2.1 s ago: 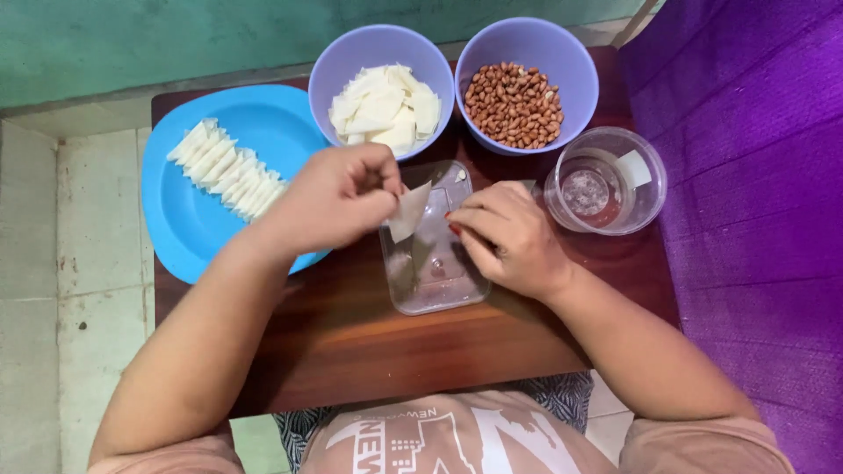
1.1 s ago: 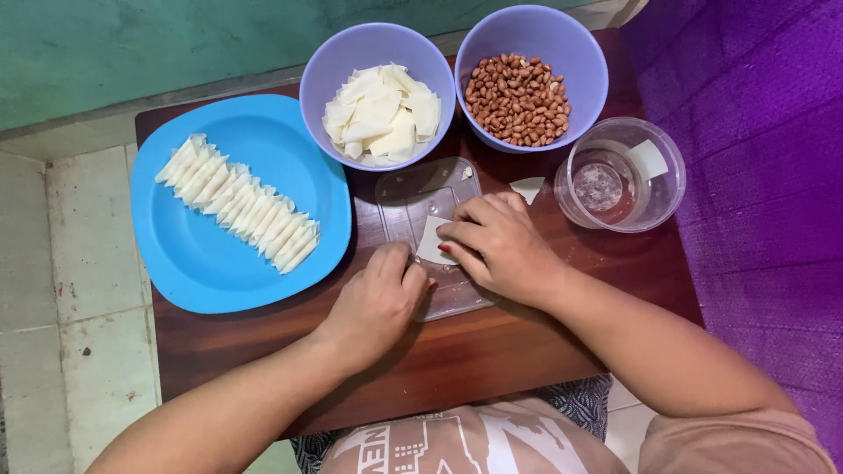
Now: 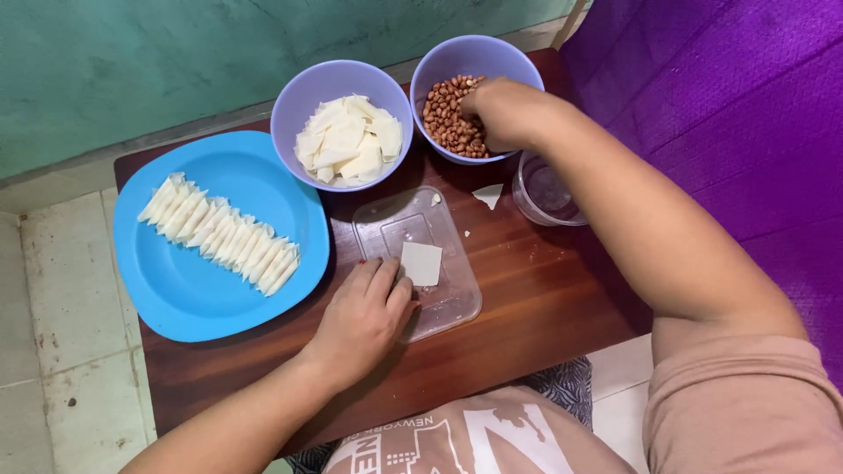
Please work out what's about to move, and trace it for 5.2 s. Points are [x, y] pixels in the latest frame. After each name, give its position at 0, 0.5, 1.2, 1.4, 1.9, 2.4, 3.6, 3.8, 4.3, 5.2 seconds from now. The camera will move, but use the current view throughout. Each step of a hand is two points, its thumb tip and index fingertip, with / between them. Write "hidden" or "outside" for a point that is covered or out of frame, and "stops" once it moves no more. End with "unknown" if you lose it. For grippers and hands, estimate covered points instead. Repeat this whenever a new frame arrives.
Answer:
right hand: [503, 132]/[471, 121] [460, 145]/[429, 101] [493, 131]/[464, 94] [483, 159]/[442, 97] [468, 118]/[444, 101] [488, 108]/[469, 117] [477, 100]/[476, 77] [497, 91]/[479, 88] [506, 117]/[485, 113] [466, 137]/[458, 132]

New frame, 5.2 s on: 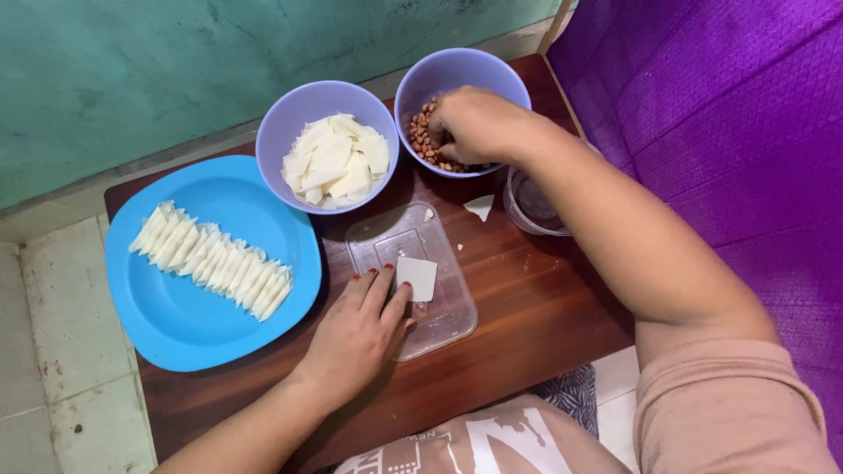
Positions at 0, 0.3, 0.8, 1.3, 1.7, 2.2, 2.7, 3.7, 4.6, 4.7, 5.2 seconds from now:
square white pastry wrapper: [416, 278] [416, 278] [416, 278] [401, 264] [399, 268] [402, 267] stops
left hand: [412, 320]/[404, 282] [412, 319]/[404, 281] [418, 318]/[402, 276] [411, 293]/[407, 272] [409, 294]/[403, 281] [413, 294]/[409, 284] [412, 289]/[409, 283] stops
right hand: [455, 152]/[447, 147] [459, 145]/[451, 143] [474, 173]/[462, 173] [433, 271]/[427, 267] [420, 280]/[422, 280] [425, 284]/[425, 283] stops

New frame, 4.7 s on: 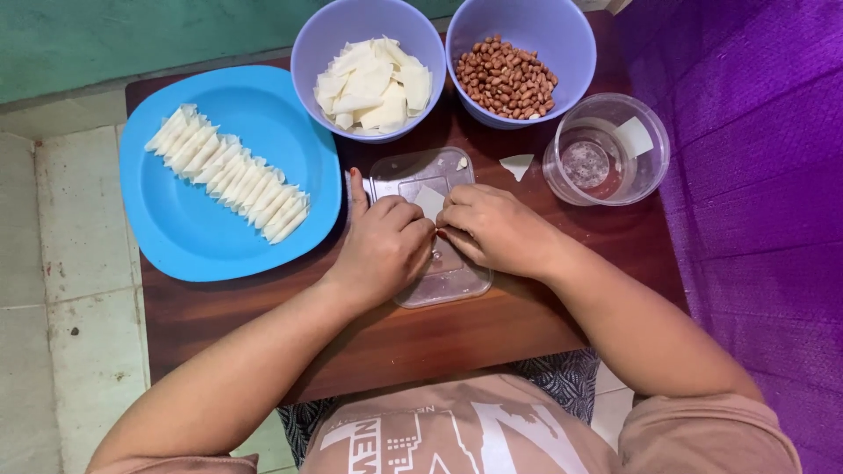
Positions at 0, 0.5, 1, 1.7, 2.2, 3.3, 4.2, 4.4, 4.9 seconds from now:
right hand: [444, 230]/[450, 228] [445, 224]/[453, 227] [447, 222]/[453, 227] [459, 212]/[452, 221] [460, 214]/[449, 221] [449, 232]/[458, 226] [459, 224]/[448, 223] [455, 224]/[448, 222] [447, 232]/[445, 225]

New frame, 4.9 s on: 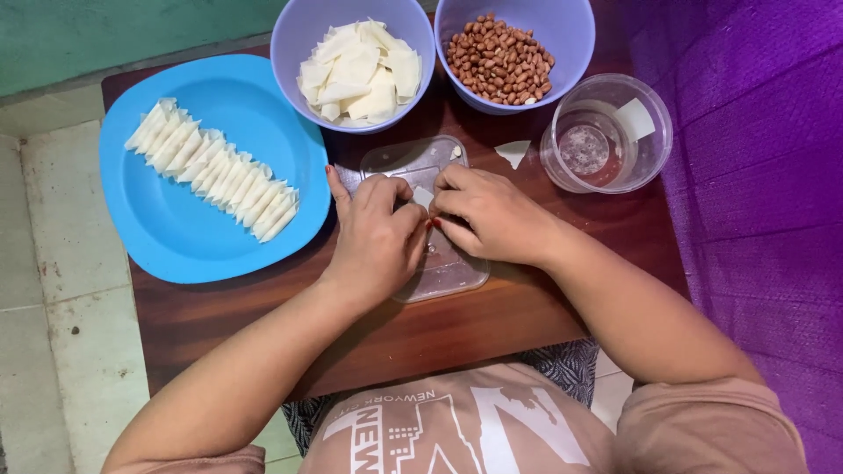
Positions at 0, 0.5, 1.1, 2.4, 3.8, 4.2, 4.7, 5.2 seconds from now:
square white pastry wrapper: [424, 203] [423, 203] [422, 205] [426, 219] [425, 219] [412, 222] [419, 226] [415, 220]
left hand: [426, 218]/[419, 215] [421, 214]/[422, 211] [421, 213]/[418, 209] [426, 221]/[421, 216] [422, 223]/[417, 219] [428, 231]/[416, 221] [432, 237]/[427, 227] [414, 226]/[410, 223]
right hand: [442, 222]/[439, 215] [440, 223]/[442, 212] [438, 221]/[436, 209] [439, 223]/[442, 217] [432, 221]/[438, 216] [430, 223]/[430, 224] [430, 236]/[432, 241] [433, 215]/[421, 226]

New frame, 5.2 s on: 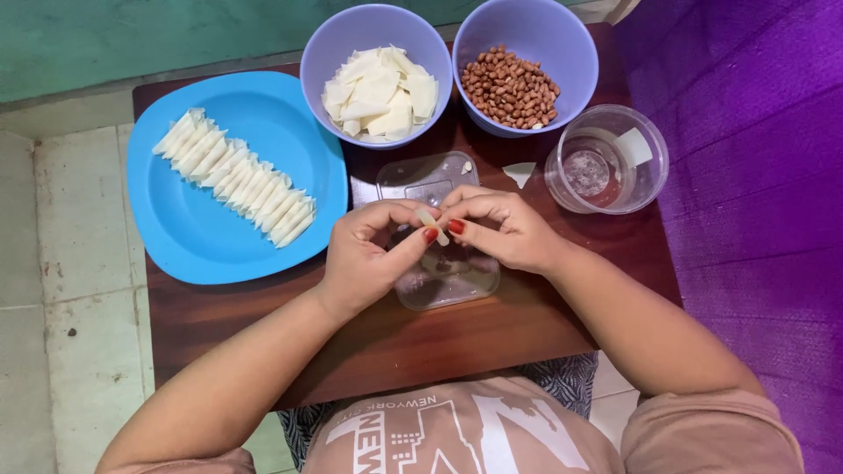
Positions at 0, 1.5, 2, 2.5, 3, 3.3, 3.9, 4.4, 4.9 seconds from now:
thin white pastry wrapper: hidden hidden hidden hidden hidden hidden [372, 98] [351, 90] [363, 108]
left hand: [433, 232]/[429, 229] [213, 164]/[212, 160] [212, 163]/[211, 155] [207, 164]/[207, 158] [251, 151]/[251, 140] [343, 124]/[346, 107] [361, 110]/[367, 73] [344, 89]/[350, 63] [378, 138]/[350, 103]
right hand: [451, 223]/[438, 233] [444, 243]/[434, 236] [442, 247]/[433, 239] [437, 234]/[433, 226] [438, 237]/[432, 229] [441, 238]/[435, 232] [446, 240]/[439, 233] [445, 236]/[441, 230] [439, 233]/[439, 232]

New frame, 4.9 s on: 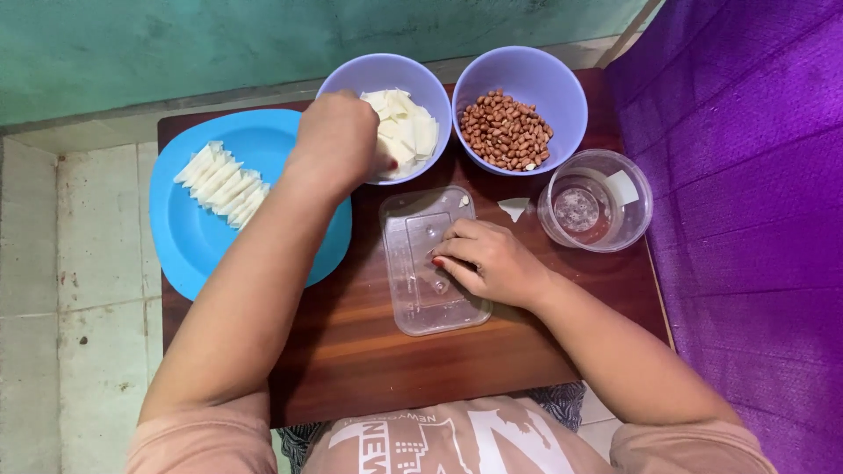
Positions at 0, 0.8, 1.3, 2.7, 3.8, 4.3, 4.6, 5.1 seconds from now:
thin white pastry wrapper: [373, 141] [390, 169] [430, 264] [439, 259] [447, 255] stops
left hand: [385, 166]/[359, 133] [390, 173]/[386, 142] [428, 270]/[428, 238] [452, 301]/[444, 271] stops
right hand: [439, 258]/[439, 257] [442, 254]/[434, 248] [449, 256]/[442, 216] [474, 246]/[463, 256] [568, 212]/[549, 191] [558, 134]/[542, 120] [546, 144]/[530, 130] [514, 136]/[505, 128]

